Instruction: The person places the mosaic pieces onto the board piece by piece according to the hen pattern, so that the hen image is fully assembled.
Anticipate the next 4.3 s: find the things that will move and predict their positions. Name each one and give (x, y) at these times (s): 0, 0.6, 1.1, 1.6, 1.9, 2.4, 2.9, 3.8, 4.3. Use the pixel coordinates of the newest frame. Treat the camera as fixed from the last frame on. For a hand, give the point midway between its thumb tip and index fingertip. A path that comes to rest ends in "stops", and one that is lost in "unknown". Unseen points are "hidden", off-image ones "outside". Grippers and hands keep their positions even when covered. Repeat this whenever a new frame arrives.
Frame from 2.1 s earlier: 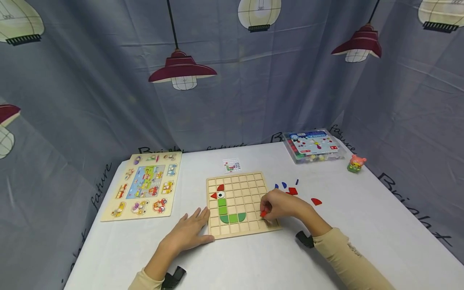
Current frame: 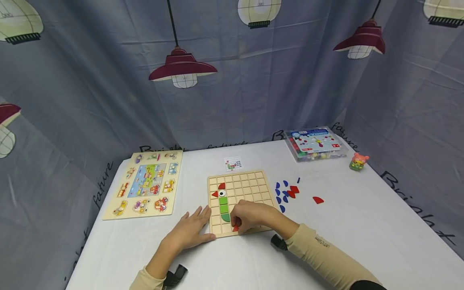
red quarter-circle mosaic piece: (291, 194) (291, 194) (291, 194) (291, 194) (291, 194) (291, 194) (291, 194) (287, 195) (271, 198)
right hand: (242, 233) (241, 233) (262, 219) (292, 209) (300, 205) (300, 198) (298, 197) (294, 198) (278, 202)

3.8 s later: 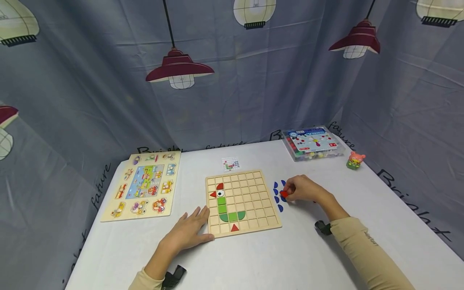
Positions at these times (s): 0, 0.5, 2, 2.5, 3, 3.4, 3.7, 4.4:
red quarter-circle mosaic piece: (284, 194) (269, 197) (232, 207) stops
right hand: (292, 197) (276, 201) (238, 211) (238, 210) (239, 212) (240, 211) (246, 207) (275, 209)

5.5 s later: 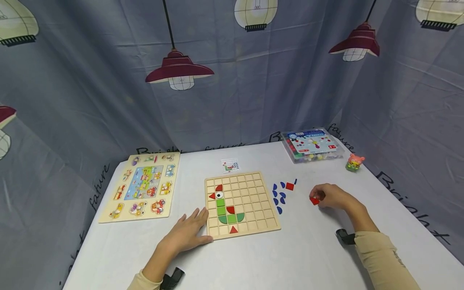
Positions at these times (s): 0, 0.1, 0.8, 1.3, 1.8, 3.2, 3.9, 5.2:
red quarter-circle mosaic piece: (315, 201) (315, 201) (315, 204) (314, 204) (314, 204) (310, 204) (302, 202) (253, 206)
right hand: (321, 204) (320, 204) (319, 208) (319, 208) (319, 209) (314, 209) (306, 207) (256, 212)

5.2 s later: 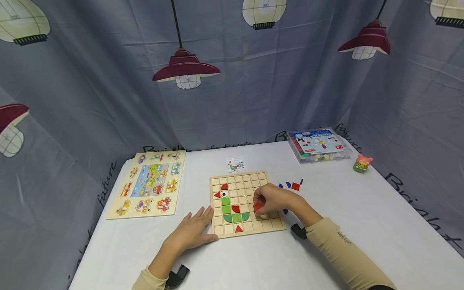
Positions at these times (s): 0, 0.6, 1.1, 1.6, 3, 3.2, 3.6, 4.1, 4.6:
red quarter-circle mosaic piece: (258, 206) (257, 205) (266, 206) (299, 202) stops
red square mosaic piece: (296, 186) (296, 186) (296, 186) (296, 186) (295, 186) (295, 186) (289, 189) (271, 193) (247, 205)
right hand: (261, 212) (260, 210) (270, 210) (303, 206) (301, 190) (300, 190) (294, 191) (276, 195) (252, 208)

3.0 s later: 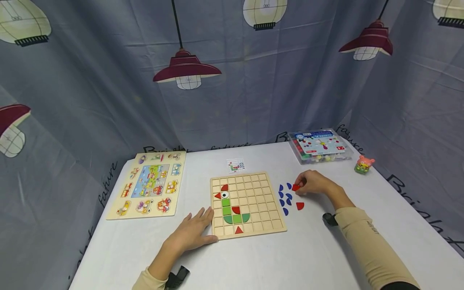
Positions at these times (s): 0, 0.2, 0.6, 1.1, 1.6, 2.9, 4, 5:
red square mosaic piece: (296, 187) (296, 187) (289, 190) (271, 194) (248, 206) (245, 209) stops
right hand: (302, 191) (301, 191) (294, 192) (276, 196) (253, 209) (249, 211) (256, 207) (303, 207)

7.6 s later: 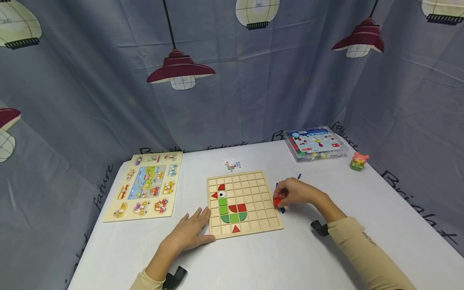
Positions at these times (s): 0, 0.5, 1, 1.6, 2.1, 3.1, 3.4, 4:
red quarter-circle mosaic piece: (277, 201) (258, 203) (252, 207) stops
right hand: (282, 205) (262, 206) (256, 209) (255, 210) (255, 209) (255, 208) (267, 198) (293, 187)

